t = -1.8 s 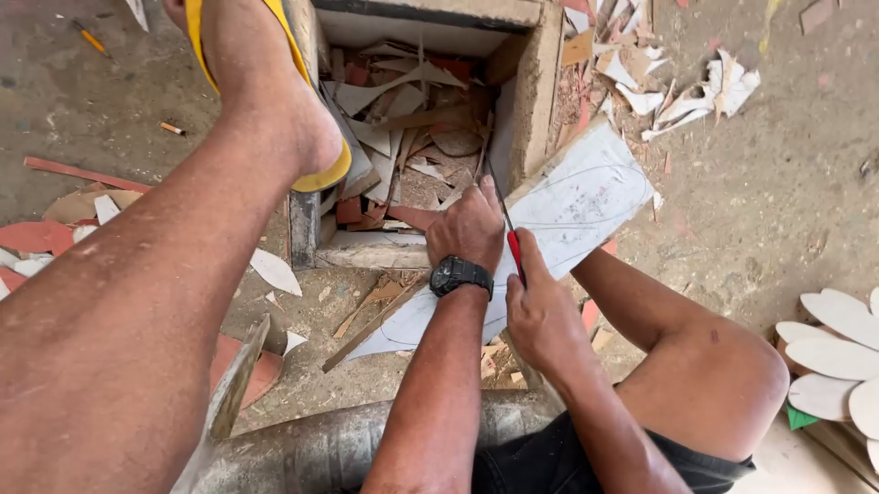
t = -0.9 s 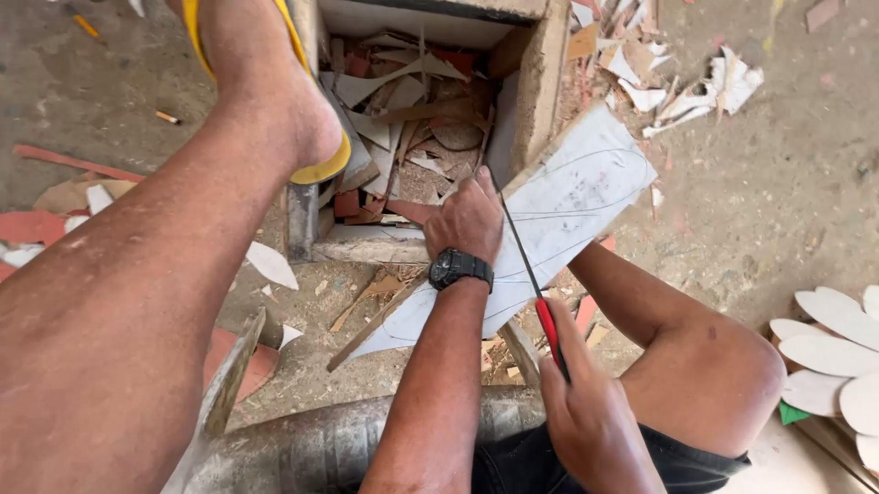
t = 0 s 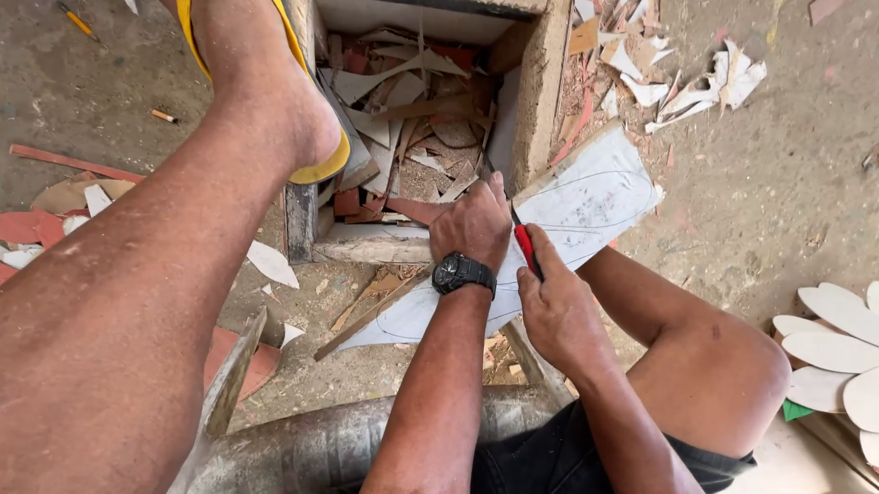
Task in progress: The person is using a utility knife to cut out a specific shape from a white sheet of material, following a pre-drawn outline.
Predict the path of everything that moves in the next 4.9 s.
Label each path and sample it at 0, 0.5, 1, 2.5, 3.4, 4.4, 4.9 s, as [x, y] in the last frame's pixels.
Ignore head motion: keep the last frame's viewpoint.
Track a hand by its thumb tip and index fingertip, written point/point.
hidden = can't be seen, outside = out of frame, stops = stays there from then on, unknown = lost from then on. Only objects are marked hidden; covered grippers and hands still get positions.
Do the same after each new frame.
red-handled hand saw: [519, 228] [535, 267] [554, 318] [803, 341] [818, 332] [785, 282] [773, 284]
white board with drawn outlines: [525, 242] [529, 237] [527, 236] [530, 236] [567, 214] [490, 137] [473, 155]
left hand: [501, 177]/[491, 208] [496, 175]/[489, 205] [493, 171]/[486, 201] [505, 216]/[482, 226] [720, 236]/[630, 205] [557, 196]/[524, 141] [468, 145]/[359, 115]
right hand: [523, 268]/[530, 223] [543, 313]/[534, 273] [562, 381]/[570, 316] [759, 395]/[811, 351] [767, 369]/[824, 336] [735, 328]/[802, 298] [729, 334]/[784, 299]

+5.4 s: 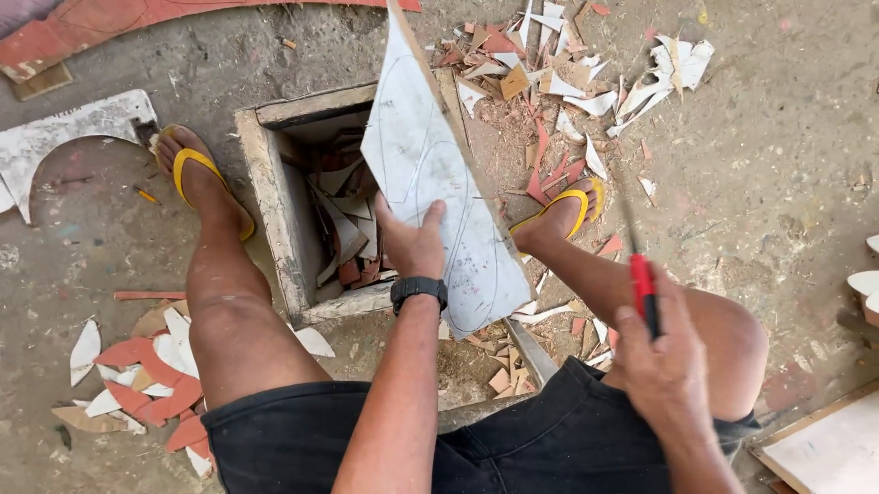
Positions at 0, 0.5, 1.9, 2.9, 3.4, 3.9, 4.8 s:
red-handled hand saw: [637, 257] [533, 253] [504, 241] [498, 250] [495, 227] stops
white board with drawn outlines: [433, 192] [419, 190] [420, 173] stops
left hand: [441, 202]/[374, 196] [447, 187]/[434, 149] [467, 173]/[468, 134] [461, 172]/[465, 134] [457, 177]/[464, 137] [460, 177]/[466, 136] [461, 184]/[470, 142]
right hand: [627, 310]/[654, 265] [536, 303]/[548, 259] [504, 280]/[514, 247] [494, 290]/[504, 251] [494, 256]/[504, 222] stops

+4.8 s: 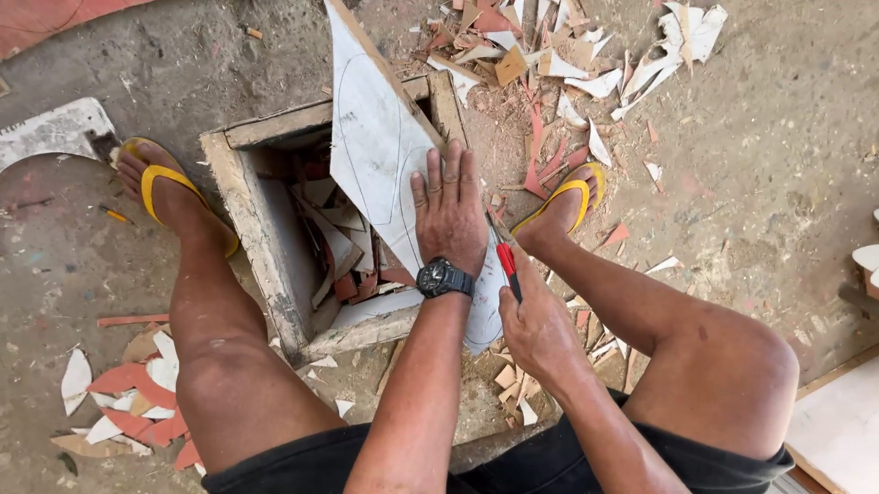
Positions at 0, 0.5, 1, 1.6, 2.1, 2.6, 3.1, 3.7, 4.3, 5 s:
red-handled hand saw: [503, 246] [522, 301] [533, 330] [535, 320] [529, 319] [519, 300] [503, 255] [506, 279] [505, 265] [506, 243]
white board with drawn outlines: [412, 185] [413, 179] [412, 179] [411, 180] [413, 180] [414, 181] [414, 179] [411, 180] [410, 180] [416, 161]
left hand: [462, 195]/[470, 150] [478, 192]/[470, 146] [477, 191]/[470, 146] [480, 198]/[467, 148] [474, 191]/[471, 146] [482, 197]/[472, 148] [481, 190]/[472, 147] [480, 200]/[469, 150] [470, 189]/[471, 149] [476, 211]/[473, 175]
right hand: [504, 289]/[514, 246] [526, 349]/[532, 299] [537, 386]/[545, 329] [544, 378]/[551, 316] [534, 377]/[543, 317] [521, 346]/[526, 296] [510, 301]/[518, 250] [507, 325]/[515, 273] [509, 312]/[521, 261] [505, 286]/[516, 239]

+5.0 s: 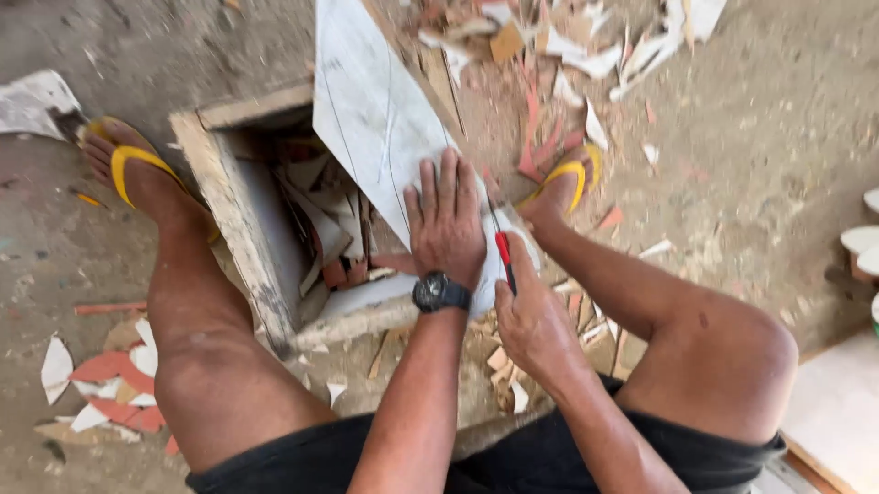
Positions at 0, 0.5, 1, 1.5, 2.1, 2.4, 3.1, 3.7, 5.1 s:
red-handled hand saw: [500, 233] [500, 231] [507, 258] [503, 248] [510, 250] [513, 255] [523, 282] [538, 306] [560, 370]
white board with drawn outlines: [405, 144] [404, 146] [409, 147] [404, 140] [407, 139] [411, 142] [414, 157] stops
left hand: [468, 198]/[465, 160] [465, 198]/[473, 157] [472, 200]/[476, 160] [469, 199]/[469, 158] [479, 195]/[470, 158] [471, 305]/[484, 211] [459, 305]/[487, 211] [460, 320]/[486, 210] [464, 311]/[487, 209]
right hand: [499, 278]/[511, 228] [503, 278]/[513, 227] [509, 310]/[511, 258] [508, 291]/[514, 238] [512, 299]/[517, 246] [512, 308]/[519, 246] [528, 327]/[529, 280] [540, 362]/[538, 296] [572, 438]/[567, 363]

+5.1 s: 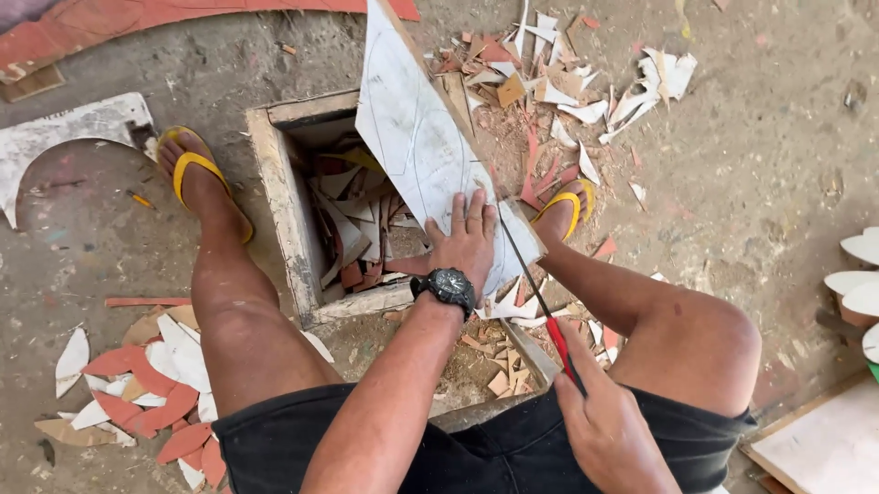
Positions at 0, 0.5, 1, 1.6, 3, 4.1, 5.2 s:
red-handled hand saw: [551, 318] [516, 258] [551, 324] [511, 251] [504, 239] [513, 267] [504, 248]
left hand: [468, 298]/[491, 205] [472, 303]/[489, 204] [475, 306]/[492, 205] [466, 302]/[493, 210] [462, 259]/[484, 211] [469, 245]/[486, 213] [464, 263]/[485, 214]
right hand: [561, 373]/[557, 317] [520, 299]/[517, 253] [562, 380]/[566, 318] [509, 290]/[518, 249] [502, 284]/[509, 244] [511, 313]/[520, 266] [503, 286]/[509, 241]

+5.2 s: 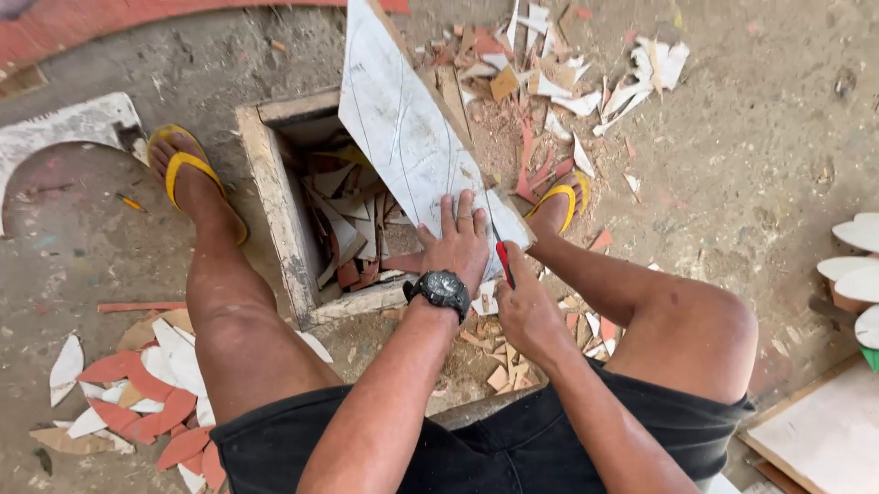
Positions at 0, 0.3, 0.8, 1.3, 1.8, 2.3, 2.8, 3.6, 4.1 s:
red-handled hand saw: [500, 244] [511, 279] [505, 261] [519, 243] [508, 248] [507, 236] [538, 289] [552, 305] [562, 334]
left hand: [460, 260]/[480, 210] [455, 260]/[479, 210] [455, 282]/[481, 216] [458, 293]/[489, 222] [464, 287]/[481, 223] [470, 235]/[479, 207] [502, 280]/[490, 213] [472, 245]/[490, 214] [469, 267]/[490, 212]
right hand: [500, 282]/[504, 237] [510, 325]/[520, 275] [506, 302]/[512, 256] [518, 284]/[522, 240] [510, 290]/[516, 244] [505, 273]/[513, 233] [543, 330]/[543, 283] [560, 347]/[567, 307] [574, 389]/[570, 334]

